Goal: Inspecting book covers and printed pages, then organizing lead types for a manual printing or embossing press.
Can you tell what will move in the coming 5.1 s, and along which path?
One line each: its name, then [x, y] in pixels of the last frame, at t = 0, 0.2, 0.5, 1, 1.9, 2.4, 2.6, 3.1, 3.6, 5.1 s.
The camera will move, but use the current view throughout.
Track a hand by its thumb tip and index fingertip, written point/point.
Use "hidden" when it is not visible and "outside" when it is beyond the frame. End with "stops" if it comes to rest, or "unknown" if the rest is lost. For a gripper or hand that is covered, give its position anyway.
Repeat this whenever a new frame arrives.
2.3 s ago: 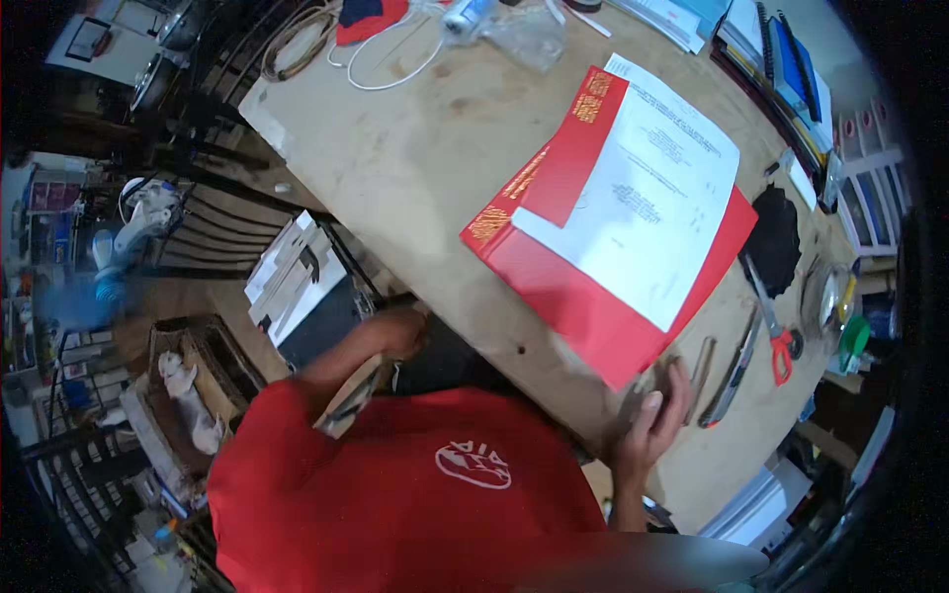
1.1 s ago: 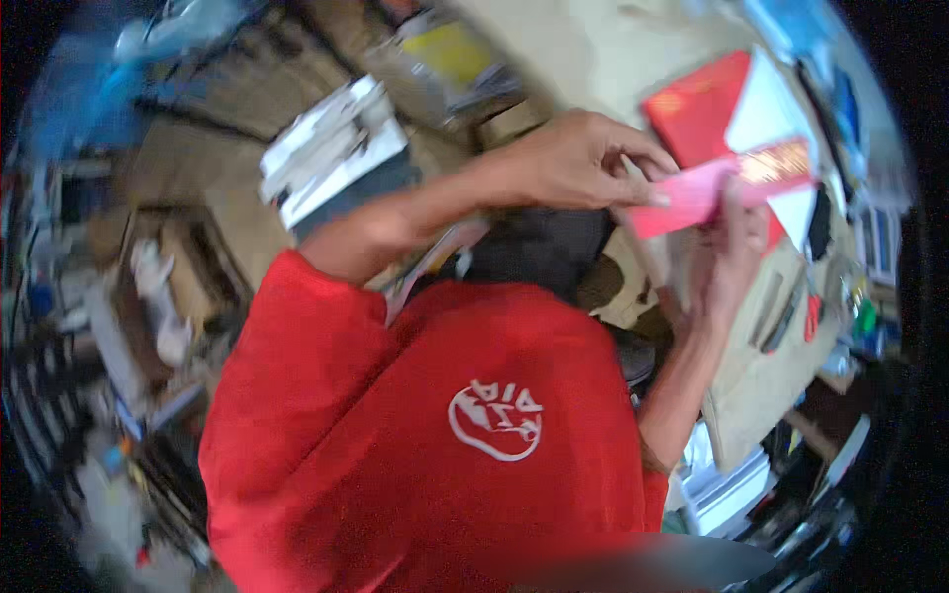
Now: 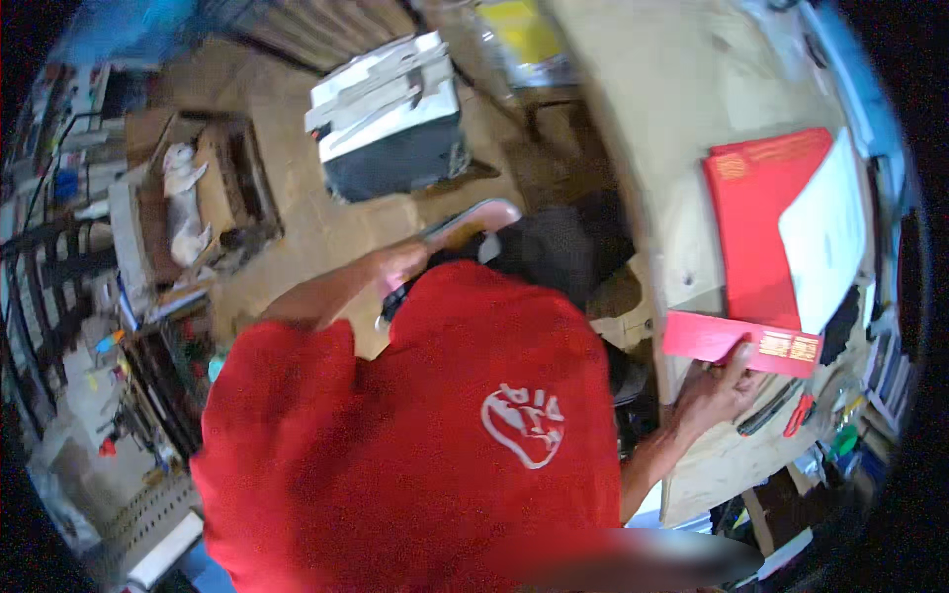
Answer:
red cardboard strip with gold lettering: [741, 344] [734, 347] [739, 342] [748, 352] [732, 286] [753, 296] [746, 280] [733, 371] [735, 401] [738, 389]
white printed page: [824, 237] [824, 237] [824, 237] [824, 237] [819, 191] outside outside outside stops
red hardcover book with gold lettering: [771, 230] [771, 230] [771, 230] [771, 230] [743, 227] [637, 45] [627, 53] [681, 66] stops
red hardcover book with gold lettering: hidden hidden hidden hidden [810, 234] [810, 234] [810, 234] [805, 288] [798, 308] [763, 295]
left hand: [439, 256]/[434, 268] [436, 261]/[433, 274] [426, 240]/[426, 256] [490, 170]/[495, 162] [807, 200]/[794, 187] outside outside [769, 239]/[803, 187] [776, 267]/[783, 257] [682, 293]/[719, 268]
right hand: [750, 347]/[755, 332] [736, 348]/[741, 337] [741, 347]/[747, 336] [755, 357]/[763, 340] [772, 291]/[782, 265] [745, 312]/[768, 305] [728, 299]/[775, 293] [716, 385]/[760, 377] [714, 394]/[758, 401] [706, 392]/[749, 392]

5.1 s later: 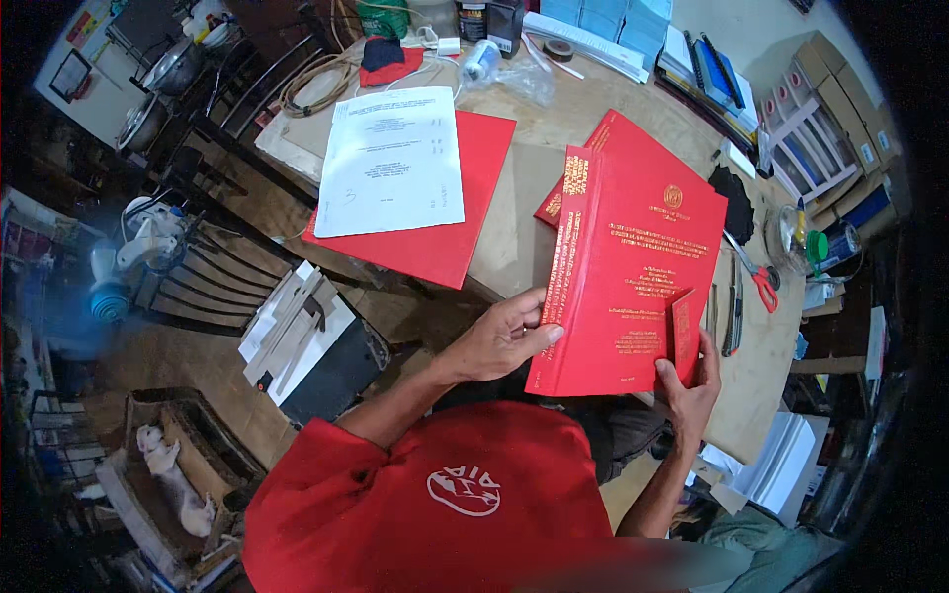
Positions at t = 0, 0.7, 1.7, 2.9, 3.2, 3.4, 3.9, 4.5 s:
red cardboard strip with gold lettering: [684, 337] [732, 375] [761, 376] [740, 424] [733, 419] [734, 425] [734, 414] [710, 344]
white printed page: [390, 160] [390, 160] [390, 160] [396, 179] [448, 165] [443, 162] [480, 184] [556, 248]
red hardcover book with gold lettering: [630, 270] [665, 258] [683, 290] [695, 307] [689, 297] [686, 308] [680, 289] [635, 200]
left hand: [560, 331]/[577, 290] [662, 355]/[669, 325] [599, 286]/[612, 259] [351, 199]/[314, 178] [476, 155]/[472, 119] [496, 173]/[497, 143] [475, 219]/[452, 176] [401, 215]/[376, 181]
right hand: [661, 363]/[695, 328] [727, 354]/[728, 333] [753, 359]/[755, 339] [744, 412]/[750, 381] [735, 411]/[741, 380] [736, 413]/[738, 391] [737, 403]/[745, 375] [723, 317]/[727, 302]

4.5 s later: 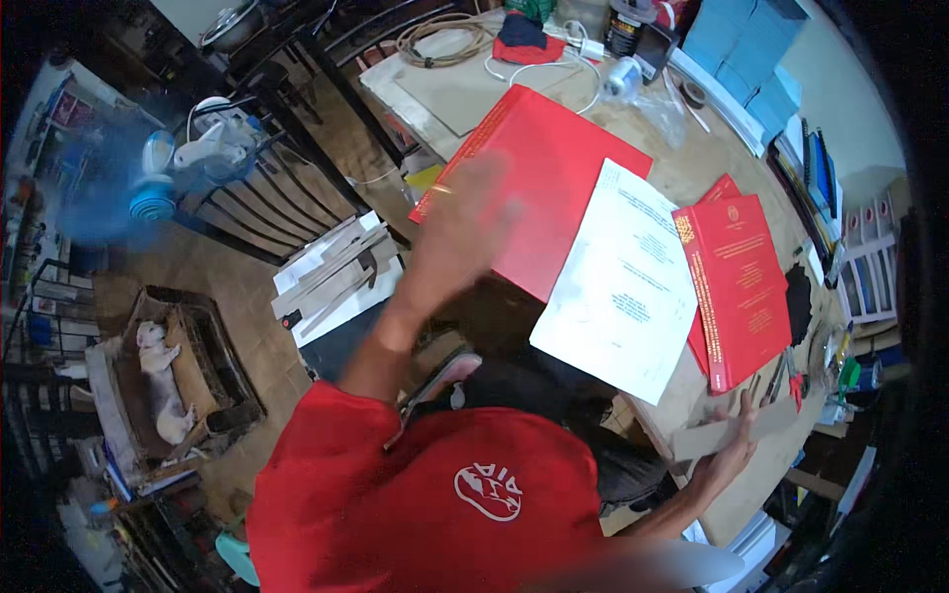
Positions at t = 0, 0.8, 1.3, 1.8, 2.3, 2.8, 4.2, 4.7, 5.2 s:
red cardboard strip with gold lettering: [735, 428] [737, 430] [739, 432] [746, 440] [781, 486] [754, 490] [743, 491] [738, 481] [738, 480]
red hardcover book with gold lettering: [531, 190] [503, 146] [720, 319] [731, 327] [708, 357] [691, 398] [672, 406] stops
left hand: [516, 210]/[500, 164] [405, 259]/[398, 180] [688, 354]/[700, 333] [678, 344]/[692, 319] [751, 299]/[754, 275] [776, 255]/[769, 317] [672, 368]/[696, 317] [664, 375]/[686, 324] [666, 386]/[687, 336]
right hand: [757, 409]/[763, 395] [682, 391]/[715, 353] [747, 412]/[753, 388] [748, 418]/[753, 396] [790, 466]/[806, 456] [739, 470]/[753, 462] [725, 477]/[737, 463] [718, 468]/[729, 458] [716, 466]/[729, 457]

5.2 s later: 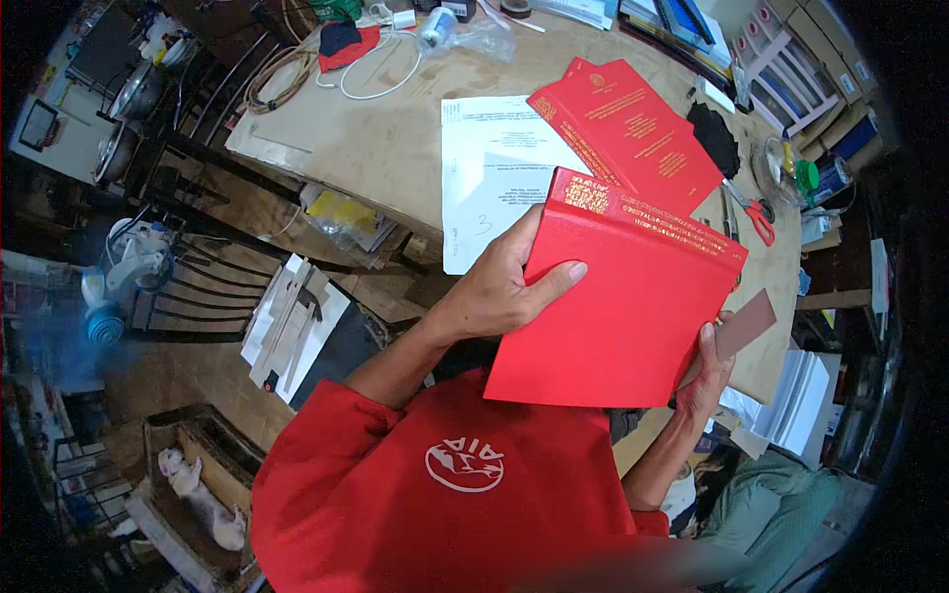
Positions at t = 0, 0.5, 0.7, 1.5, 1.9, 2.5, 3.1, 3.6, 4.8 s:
red cardboard strip with gold lettering: [740, 329] [739, 328] [739, 328] [718, 342] [729, 340] [719, 332] [724, 322] [710, 301] [710, 297]
red hardcover book with gold lettering: [615, 294] [614, 293] [614, 293] [492, 238] [343, 154] [345, 151] [443, 167] [569, 216] [568, 209]
left hand: [581, 268]/[581, 212] [581, 266]/[582, 209] [580, 265]/[580, 210] [384, 191]/[381, 159] [266, 182]/[262, 171] [277, 182]/[276, 166] [330, 153]/[330, 135] [509, 167]/[505, 141] [511, 171]/[504, 141]
right hand: [708, 327]/[719, 312] [708, 326]/[718, 313] [708, 327]/[718, 313] [707, 328]/[711, 314] [726, 315]/[732, 303] [715, 306]/[726, 287] [713, 308]/[725, 290] [727, 285]/[730, 263] [709, 288]/[722, 270]

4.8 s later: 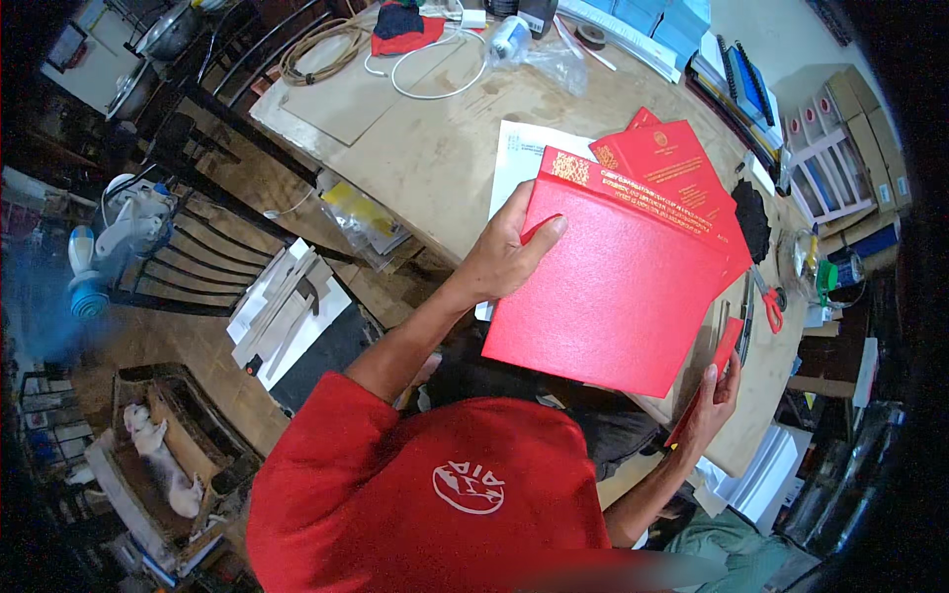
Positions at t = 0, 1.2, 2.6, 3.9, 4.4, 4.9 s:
white printed page: [517, 163] [517, 163] [565, 229] [509, 156] stops
red hardcover book with gold lettering: [611, 274] [513, 165] [452, 148] [339, 81] [528, 201] [551, 210]
left hand: [564, 221]/[561, 184] [407, 121]/[402, 97] [558, 294]/[574, 262] [255, 145]/[250, 127] [394, 138]/[415, 127] [656, 144]/[639, 118]
right hand: [714, 366]/[729, 349] [708, 367]/[729, 350] [691, 364]/[719, 348] [699, 363]/[726, 348] stops

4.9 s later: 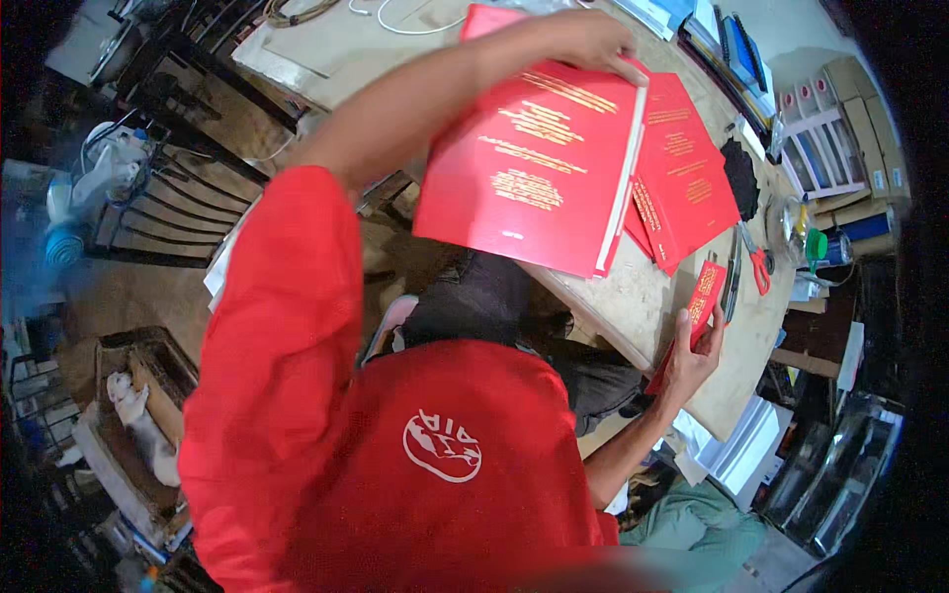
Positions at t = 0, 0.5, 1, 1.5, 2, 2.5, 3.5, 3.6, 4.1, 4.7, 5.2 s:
red hardcover book with gold lettering: [534, 148] [570, 180] [571, 183] [569, 186] [570, 186] [571, 187] [571, 188] [571, 188] [587, 151] [373, 36] [413, 47]
left hand: [643, 87]/[627, 64] [673, 116]/[642, 95] [673, 119]/[643, 96] [670, 121]/[638, 99] [668, 121]/[637, 96] [667, 121]/[637, 97] [666, 120]/[638, 97] [666, 120]/[638, 97] [640, 18]/[626, 27] [270, 12]/[288, 15] [402, 54]/[390, 28]

